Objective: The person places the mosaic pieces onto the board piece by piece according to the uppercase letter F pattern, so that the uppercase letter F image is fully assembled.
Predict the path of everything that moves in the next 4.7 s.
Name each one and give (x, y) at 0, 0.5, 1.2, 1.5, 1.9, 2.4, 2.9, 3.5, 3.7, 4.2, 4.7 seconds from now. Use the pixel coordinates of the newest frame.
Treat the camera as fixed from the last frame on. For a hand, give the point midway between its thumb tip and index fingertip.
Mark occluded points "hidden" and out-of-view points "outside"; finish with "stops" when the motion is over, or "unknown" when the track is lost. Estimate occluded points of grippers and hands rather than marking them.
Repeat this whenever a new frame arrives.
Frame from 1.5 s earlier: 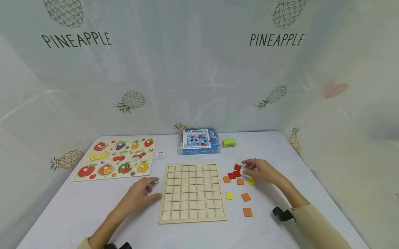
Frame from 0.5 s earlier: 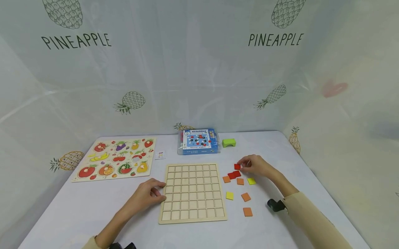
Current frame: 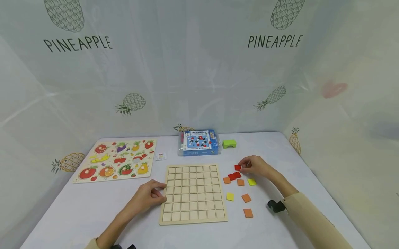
red square tile: (238, 167) (238, 167) (230, 164) (223, 164) (214, 166) (206, 169) (201, 173) stops
right hand: (242, 170) (242, 170) (234, 167) (227, 168) (218, 169) (209, 172) (203, 175) (203, 177) (203, 177) (206, 175) (225, 172)

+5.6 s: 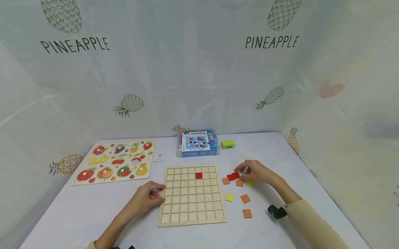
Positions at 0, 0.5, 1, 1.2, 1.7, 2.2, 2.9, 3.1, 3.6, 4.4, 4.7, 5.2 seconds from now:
red square tile: (236, 176) (236, 176) (236, 174) (235, 171) (232, 169) (220, 169) (202, 171) (199, 172) (193, 174) (191, 176) stops
right hand: (240, 177) (239, 177) (239, 177) (239, 175) (234, 172) (222, 172) (203, 174) (200, 175) (194, 176) (192, 178) stops

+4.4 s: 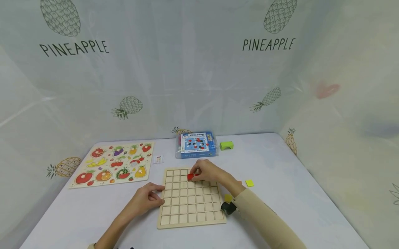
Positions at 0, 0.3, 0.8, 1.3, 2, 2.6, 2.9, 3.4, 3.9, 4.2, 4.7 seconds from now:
red square tile: (230, 179) (230, 179) (230, 179) (230, 179) (230, 179) (230, 179) (229, 178) (229, 177) (229, 176) (228, 173) (219, 171)
right hand: (192, 180) (192, 180) (192, 180) (192, 180) (218, 176) (231, 181) (231, 181) (232, 181) (231, 180) (230, 177) (220, 174)

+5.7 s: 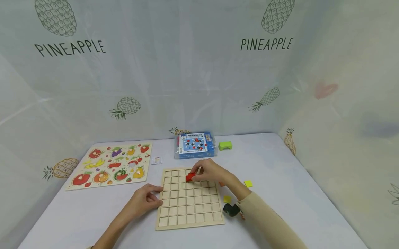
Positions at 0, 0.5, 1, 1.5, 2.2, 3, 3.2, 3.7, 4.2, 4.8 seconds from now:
red square tile: (191, 176) (186, 177) (183, 177) stops
right hand: (192, 179) (187, 180) (183, 180) (182, 181) (182, 182) (202, 178) (213, 179) (235, 184) (240, 187) (240, 188)

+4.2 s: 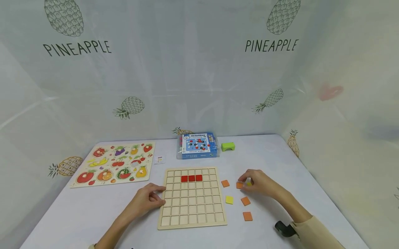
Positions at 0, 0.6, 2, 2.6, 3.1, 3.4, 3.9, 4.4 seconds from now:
orange square tile: (239, 185) (239, 186) (230, 179) (206, 178) (193, 181) (188, 183) (185, 186) (184, 186)
right hand: (243, 188) (242, 189) (231, 183) (206, 180) (193, 184) (188, 187) (185, 188) (184, 188)

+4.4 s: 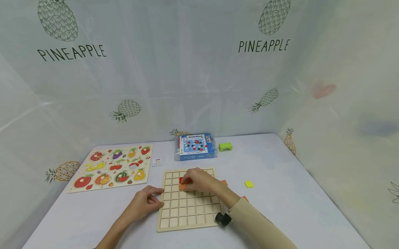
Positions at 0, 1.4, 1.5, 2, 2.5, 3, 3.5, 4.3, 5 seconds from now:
orange square tile: (224, 182) (224, 182) (223, 183) (223, 184) (223, 184) (223, 184) (224, 181) (208, 184) (191, 189)
right hand: (182, 189) (223, 185) (225, 186) (227, 187) (227, 187) (226, 187) (226, 184) (210, 187) (192, 192)

